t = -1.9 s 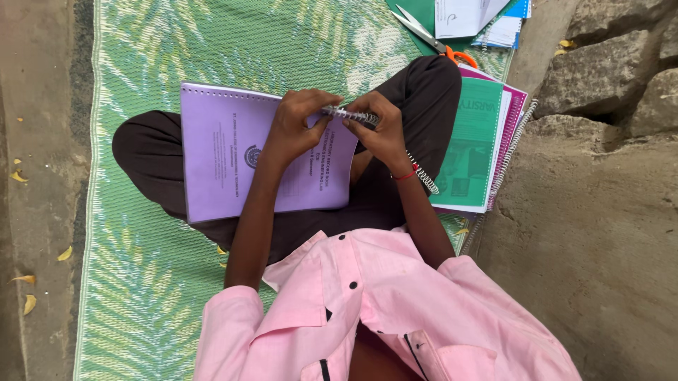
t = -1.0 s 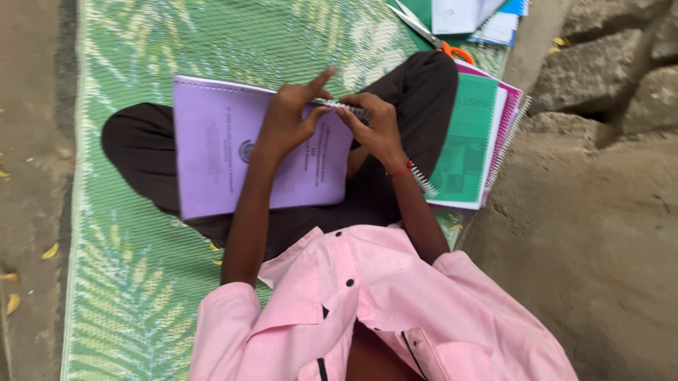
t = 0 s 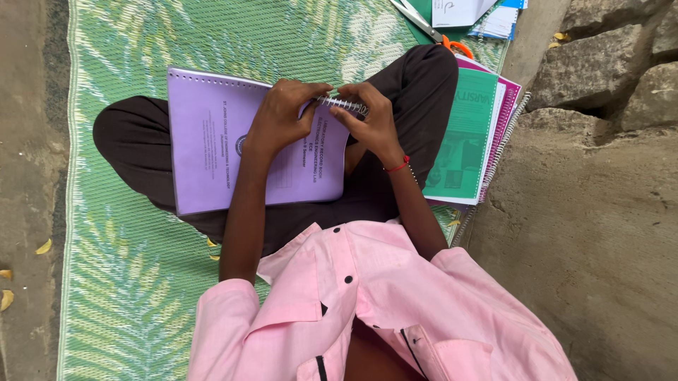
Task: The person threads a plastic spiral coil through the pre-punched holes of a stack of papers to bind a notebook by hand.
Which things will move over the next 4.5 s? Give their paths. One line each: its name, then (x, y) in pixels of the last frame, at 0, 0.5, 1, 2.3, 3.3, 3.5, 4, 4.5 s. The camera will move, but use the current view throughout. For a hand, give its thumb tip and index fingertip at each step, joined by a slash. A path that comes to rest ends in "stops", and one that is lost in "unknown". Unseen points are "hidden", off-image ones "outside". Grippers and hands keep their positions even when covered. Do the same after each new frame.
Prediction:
white plastic spiral coil: (367, 112) (363, 109) (361, 112) (363, 112) (355, 106) (348, 103) (375, 122) (374, 120)
left hand: (317, 104)/(329, 86) (318, 105)/(331, 85) (315, 104)/(323, 78) (309, 107)/(316, 95) (312, 103)/(310, 96) (315, 105)/(310, 96) (312, 104)/(314, 94) (312, 103)/(317, 92)

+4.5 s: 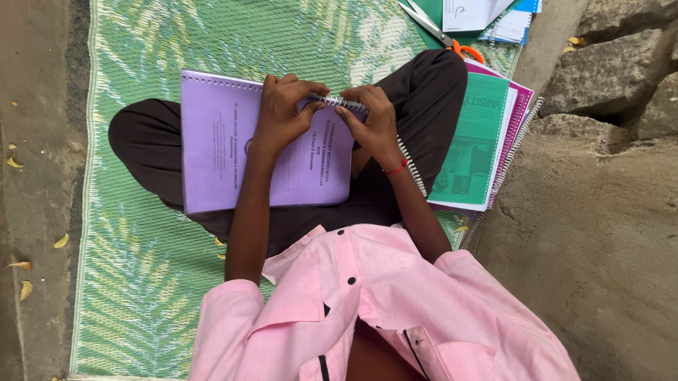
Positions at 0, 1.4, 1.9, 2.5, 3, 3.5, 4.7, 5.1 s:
purple-covered punched notebook: (267, 144) (266, 142) (270, 146) (275, 152) (277, 152) (278, 151) (286, 145) (275, 127)
white plastic spiral coil: (383, 123) (370, 112) (379, 121) (386, 128) (387, 130) (387, 129) (397, 117) (405, 120)
right hand: (338, 109)/(343, 95) (338, 108)/(344, 96) (340, 108)/(345, 97) (340, 106)/(345, 97) (341, 111)/(347, 101) (341, 109)/(347, 100) (273, 130)/(273, 94) outside

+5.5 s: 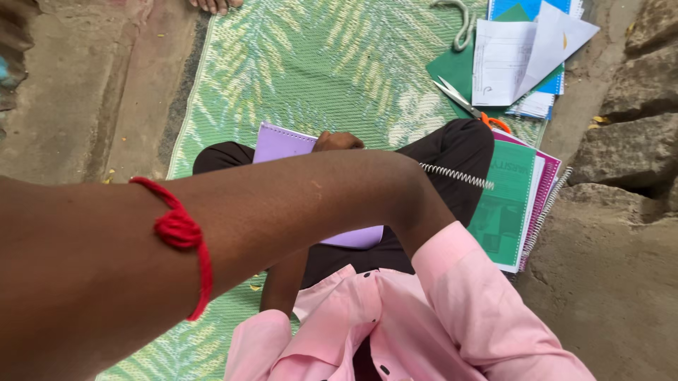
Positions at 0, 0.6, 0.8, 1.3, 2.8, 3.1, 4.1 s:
purple-covered punched notebook: (302, 146) (310, 192) stops
white plastic spiral coil: (436, 170) (419, 170) (420, 169) (419, 166) (423, 161) (422, 160) (417, 160)
left hand: (367, 160)/(361, 153) (353, 160)/(354, 150) (352, 160)/(353, 151) (352, 158)/(353, 149) (348, 157)/(354, 150) (348, 157)/(355, 149) (353, 155)/(353, 146)
right hand: (290, 153)/(299, 128) (363, 263)/(370, 240) (450, 361)/(440, 356) outside/(428, 380) (372, 160)/(374, 153) (369, 162)/(373, 155) (364, 162)/(370, 156)

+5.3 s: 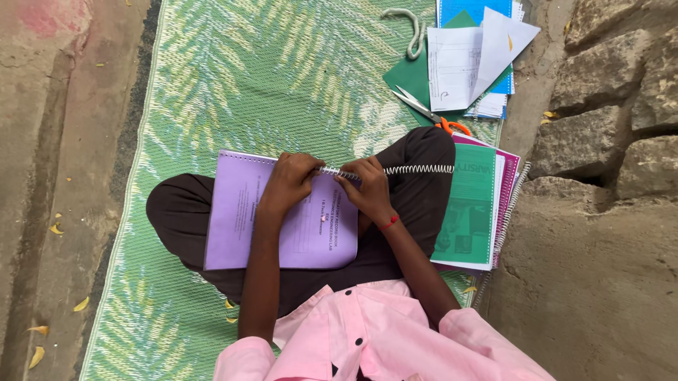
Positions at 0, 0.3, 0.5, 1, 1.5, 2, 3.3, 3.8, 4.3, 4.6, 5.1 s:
white plastic spiral coil: (389, 170) (388, 174) (389, 174) (384, 172) (380, 172) (379, 172) (353, 178) (355, 172) (361, 175) stops
left hand: (318, 173)/(323, 164) (320, 173)/(318, 164) (317, 173)/(318, 165) (313, 176)/(320, 160) (306, 174)/(314, 167) (312, 176)/(311, 167) (307, 179)/(311, 150) (308, 175)/(313, 166) (307, 173)/(317, 156) (306, 172)/(314, 166) (307, 171)/(313, 165)
right hand: (338, 179)/(344, 170) (336, 179)/(343, 172) (337, 177)/(343, 169) (335, 178)/(342, 166) (336, 179)/(339, 175) (331, 180)/(336, 174) (330, 182)/(335, 172) (328, 192)/(333, 181) (327, 228)/(318, 222) (332, 225)/(338, 220) (371, 256)/(372, 234)

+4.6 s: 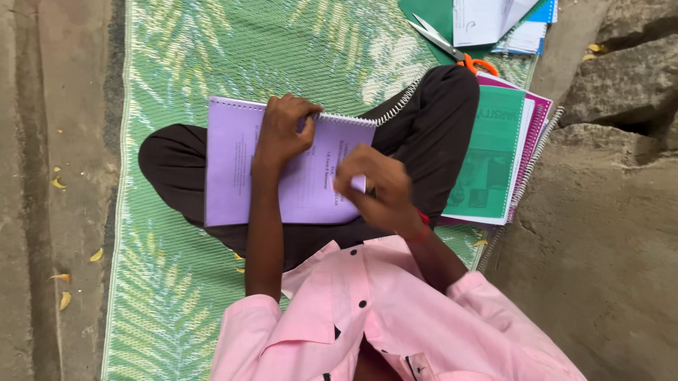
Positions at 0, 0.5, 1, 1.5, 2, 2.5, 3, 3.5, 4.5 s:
right hand: (340, 182)/(346, 177) (384, 225)/(386, 200) (350, 125)/(352, 111) (352, 122)/(351, 114) (350, 129)/(353, 120) (346, 129)/(352, 120) (342, 125)/(345, 120) stops

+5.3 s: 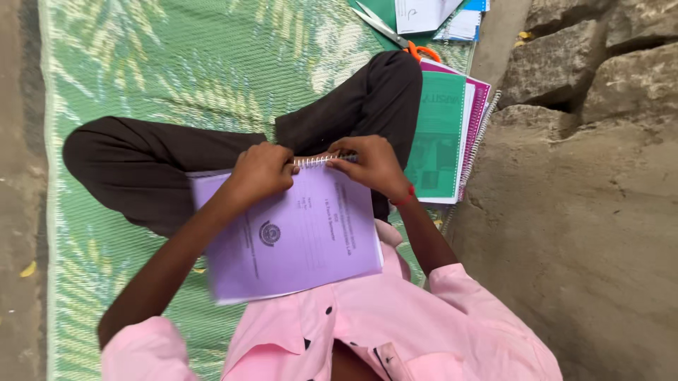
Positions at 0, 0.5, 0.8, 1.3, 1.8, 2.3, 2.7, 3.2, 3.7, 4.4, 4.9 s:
purple-covered punched notebook: (291, 230) (290, 195) (289, 185) stops
white plastic spiral coil: (344, 157) (338, 116) stops
left hand: (295, 170)/(287, 168) (284, 135)/(282, 133) (284, 135)/(285, 121) (283, 130)/(284, 129) (284, 126)/(285, 128) (282, 121)/(278, 132) (288, 133)/(288, 124) (290, 134)/(287, 124) (286, 121)/(281, 134) (288, 139)/(285, 122) (293, 131)/(287, 138)
right hand: (332, 160)/(334, 150) (319, 127)/(324, 114) (321, 111)/(320, 105) (318, 119)/(322, 112) (317, 118)/(319, 109) (317, 119)/(318, 108) (316, 110)/(318, 106) (316, 109)/(317, 102) (317, 116)/(320, 111) (313, 121)/(319, 113) (313, 128)/(316, 115)

